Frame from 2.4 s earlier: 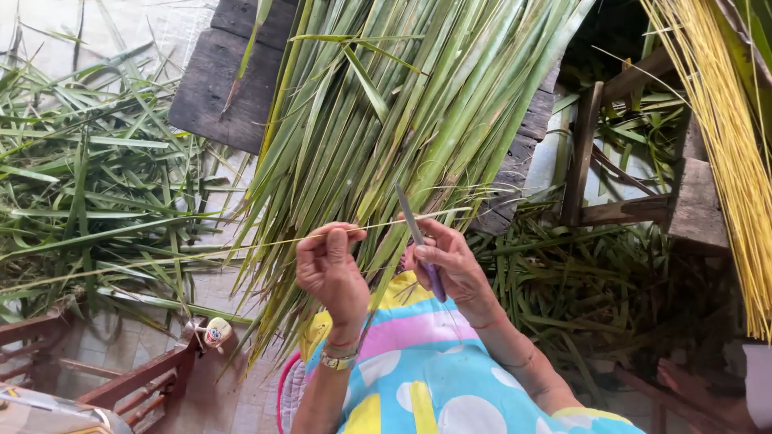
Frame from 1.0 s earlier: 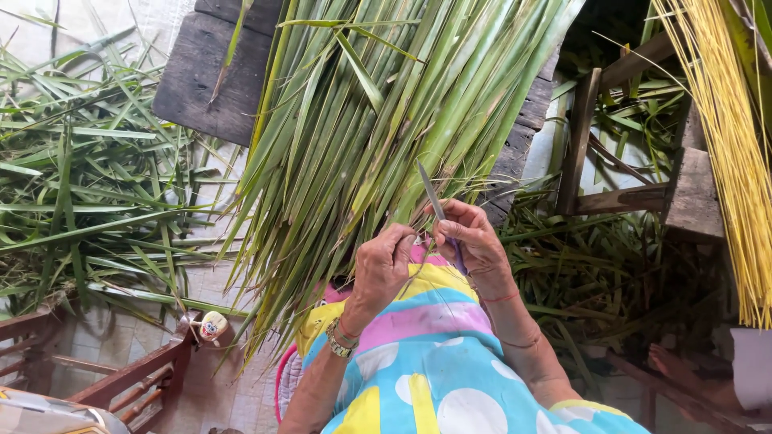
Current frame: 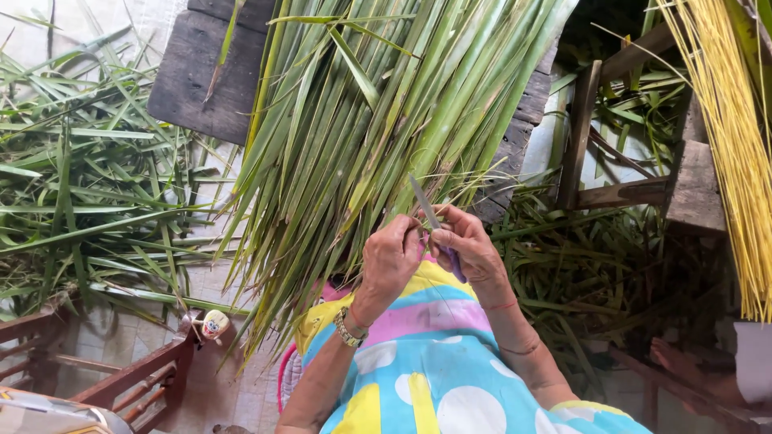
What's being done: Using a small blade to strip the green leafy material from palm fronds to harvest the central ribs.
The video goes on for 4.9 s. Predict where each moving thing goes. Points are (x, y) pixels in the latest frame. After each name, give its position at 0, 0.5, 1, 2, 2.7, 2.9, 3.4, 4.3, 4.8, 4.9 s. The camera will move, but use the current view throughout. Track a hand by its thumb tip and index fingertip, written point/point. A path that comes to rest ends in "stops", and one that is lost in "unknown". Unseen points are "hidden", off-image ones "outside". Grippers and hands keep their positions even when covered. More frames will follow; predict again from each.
small knife with purple handle: (438, 229) (447, 230) (511, 201) (469, 204) (466, 214) (463, 215) (478, 222) (465, 165) (485, 150) (514, 153)
thin pale palm rib: (413, 247) (413, 247) (383, 264) hidden hidden hidden hidden hidden hidden hidden
long palm leaflet with central rib: hidden hidden hidden hidden hidden hidden hidden (419, 172) (471, 205) (518, 212)
left hand: (417, 228)/(420, 232) (415, 243)/(418, 252) (373, 265)/(381, 274) (103, 276)/(75, 271) (183, 253)/(188, 250) (180, 246)/(178, 240) (390, 184)/(383, 182) (394, 232)/(394, 232) (466, 303)/(468, 290) (471, 249)/(469, 213)
right hand: (434, 235)/(429, 213) (445, 229)/(434, 216) (524, 159)/(519, 150) (467, 193)/(464, 188) (461, 204)/(460, 198) (458, 204)/(456, 198) (474, 213)/(472, 209) (450, 170)/(464, 142) (461, 159)/(462, 141) (482, 160)/(486, 147)

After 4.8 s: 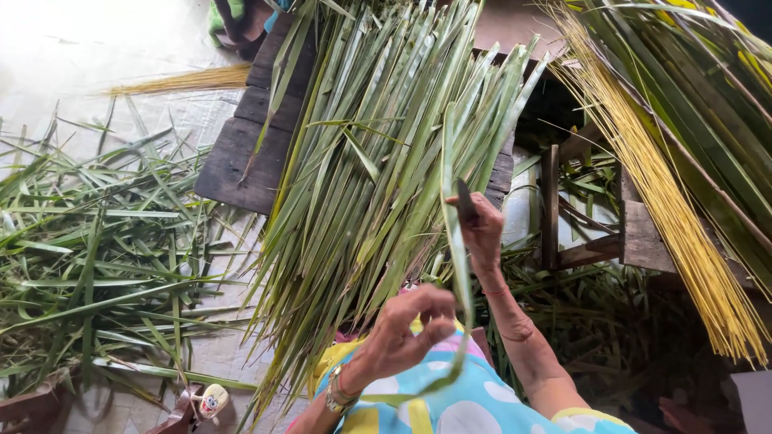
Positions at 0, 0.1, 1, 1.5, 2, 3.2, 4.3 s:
small knife with purple handle: (467, 207) (490, 209) (556, 188) (424, 258) (414, 271) (414, 273) (472, 204)
long palm leaflet with central rib: (458, 253) (497, 257) (537, 155) (475, 146) (459, 155) (459, 154) (483, 184)
left hand: (453, 327)/(456, 320) (456, 283)/(453, 255) (393, 247)/(397, 238) (382, 238)/(384, 236) (379, 237)/(380, 238) (383, 240)/(382, 243) (334, 260)/(339, 257)
right hand: (448, 215)/(448, 200) (464, 215)/(467, 204) (574, 148)/(575, 152) (422, 262)/(418, 262) (414, 278)/(409, 279) (415, 278)/(410, 281) (472, 201)/(469, 200)

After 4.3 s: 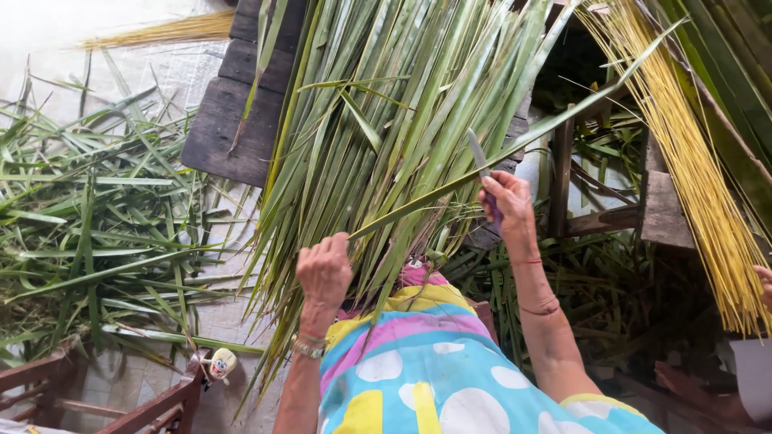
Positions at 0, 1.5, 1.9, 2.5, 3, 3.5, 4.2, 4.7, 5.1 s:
small knife with purple handle: (487, 181) (580, 183) (624, 209) (617, 259) (465, 244) (470, 251) (496, 255) (434, 253) (442, 268)
long palm leaflet with central rib: (501, 159) (463, 193) (454, 189) (394, 163) (458, 206) (460, 217) (438, 225) (421, 237) (424, 243)
left hand: (339, 245)/(344, 241) (272, 245)/(275, 242) (244, 231)/(248, 226) (342, 215)/(348, 213) (443, 224)/(447, 226) (458, 228)/(458, 233) (428, 228)/(438, 217) (420, 233)/(419, 233) (421, 240)/(422, 240)
right hand: (487, 178)/(484, 177) (583, 172)/(585, 172) (632, 182)/(630, 183) (654, 225)/(649, 213) (453, 216)/(452, 222) (468, 218)/(465, 227) (484, 242)/(484, 230) (432, 253)/(428, 227) (434, 256)/(430, 232)

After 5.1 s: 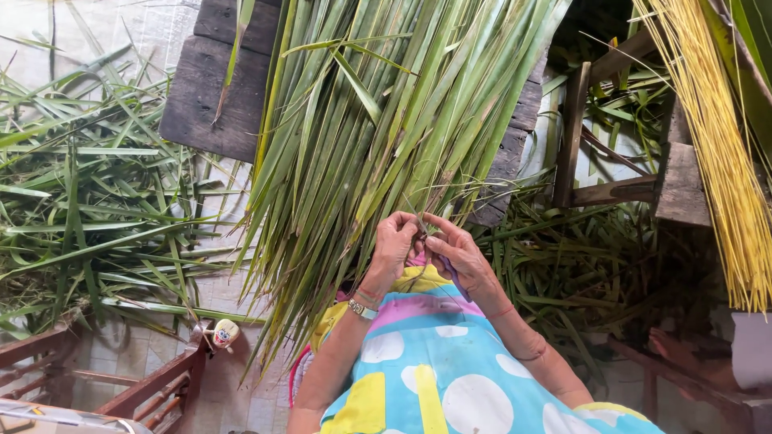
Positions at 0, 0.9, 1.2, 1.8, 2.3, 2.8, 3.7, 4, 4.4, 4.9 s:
small knife with purple handle: (439, 253) (441, 222) (459, 221) (482, 207) (459, 223) (445, 229) (499, 201) (499, 201) (501, 198) (525, 185)
long palm leaflet with central rib: (420, 227) (426, 229) (430, 222) (422, 224) (421, 221) (425, 217) (395, 244) (384, 245) (380, 246) (361, 247)
left hand: (416, 223)/(418, 223) (423, 230)/(424, 232) (421, 239)/(424, 242) (377, 274)/(379, 275) (404, 233)/(407, 234) (411, 226)/(418, 228) (356, 274)/(363, 278) (343, 277)/(347, 282) (338, 279)/(341, 286) (302, 287)/(306, 293)
right hand: (430, 240)/(426, 215) (438, 222)/(437, 202) (453, 202)/(452, 183) (481, 176)/(482, 162) (455, 194)/(458, 177) (438, 209)/(437, 190) (503, 167)/(503, 153) (501, 168)/(501, 155) (503, 166)/(503, 152) (531, 158)/(531, 146)

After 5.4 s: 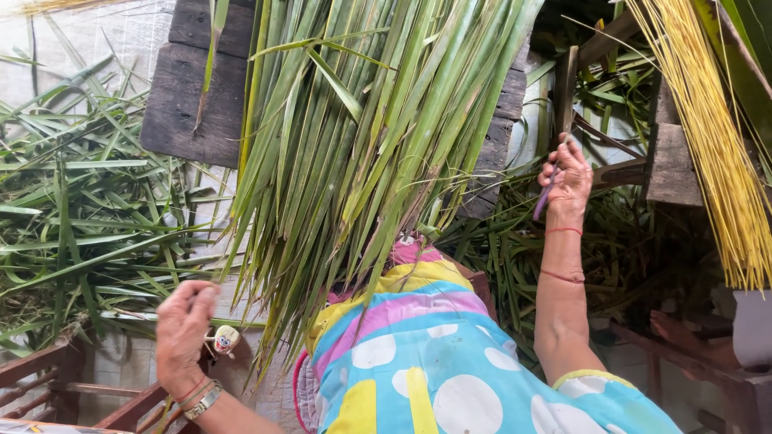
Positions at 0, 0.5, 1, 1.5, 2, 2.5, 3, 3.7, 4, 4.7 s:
small knife with purple handle: (551, 181) (518, 202) (509, 204) (448, 226) (422, 235) (419, 237) (422, 230) (469, 205) (484, 197) (458, 221)
long palm leaflet with central rib: (220, 283) (368, 201) (414, 226) (428, 210) (408, 220) (404, 227) (412, 226) (432, 204) (424, 214) (433, 209)
left hand: (215, 292)/(218, 287) (359, 203)/(361, 198) (403, 233)/(410, 232) (412, 226)/(416, 222) (407, 218)/(406, 217) (404, 219)/(402, 226) (409, 223)/(411, 225) (400, 249)/(403, 248) (366, 272)/(371, 271) (414, 230)/(417, 235)
right hand: (565, 144)/(567, 132) (513, 183)/(512, 161) (503, 174)/(496, 160) (439, 215)/(433, 196) (422, 238)/(415, 207) (421, 244)/(413, 216) (423, 233)/(421, 213) (466, 178)/(465, 159) (487, 164)/(487, 149) (457, 193)/(456, 175)

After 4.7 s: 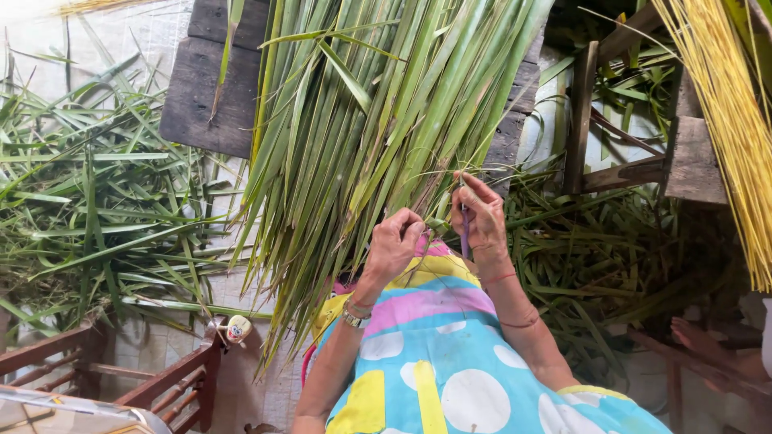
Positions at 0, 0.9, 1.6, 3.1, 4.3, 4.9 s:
small knife with purple handle: (464, 217) (507, 187) (508, 185) (425, 237) (498, 188) (430, 219)
long palm leaflet with central rib: (439, 205) (405, 236) (405, 236) (301, 245) (396, 240) (405, 236)
left hand: (420, 225)/(423, 230) (354, 276)/(357, 282) (354, 279)/(357, 286) (302, 239)/(300, 241) (396, 239)/(400, 248) (403, 232)/(409, 240)
right hand: (464, 189)/(463, 171) (518, 153)/(516, 139) (520, 147)/(518, 137) (415, 205)/(407, 186) (497, 162)/(495, 153) (426, 221)/(425, 209)

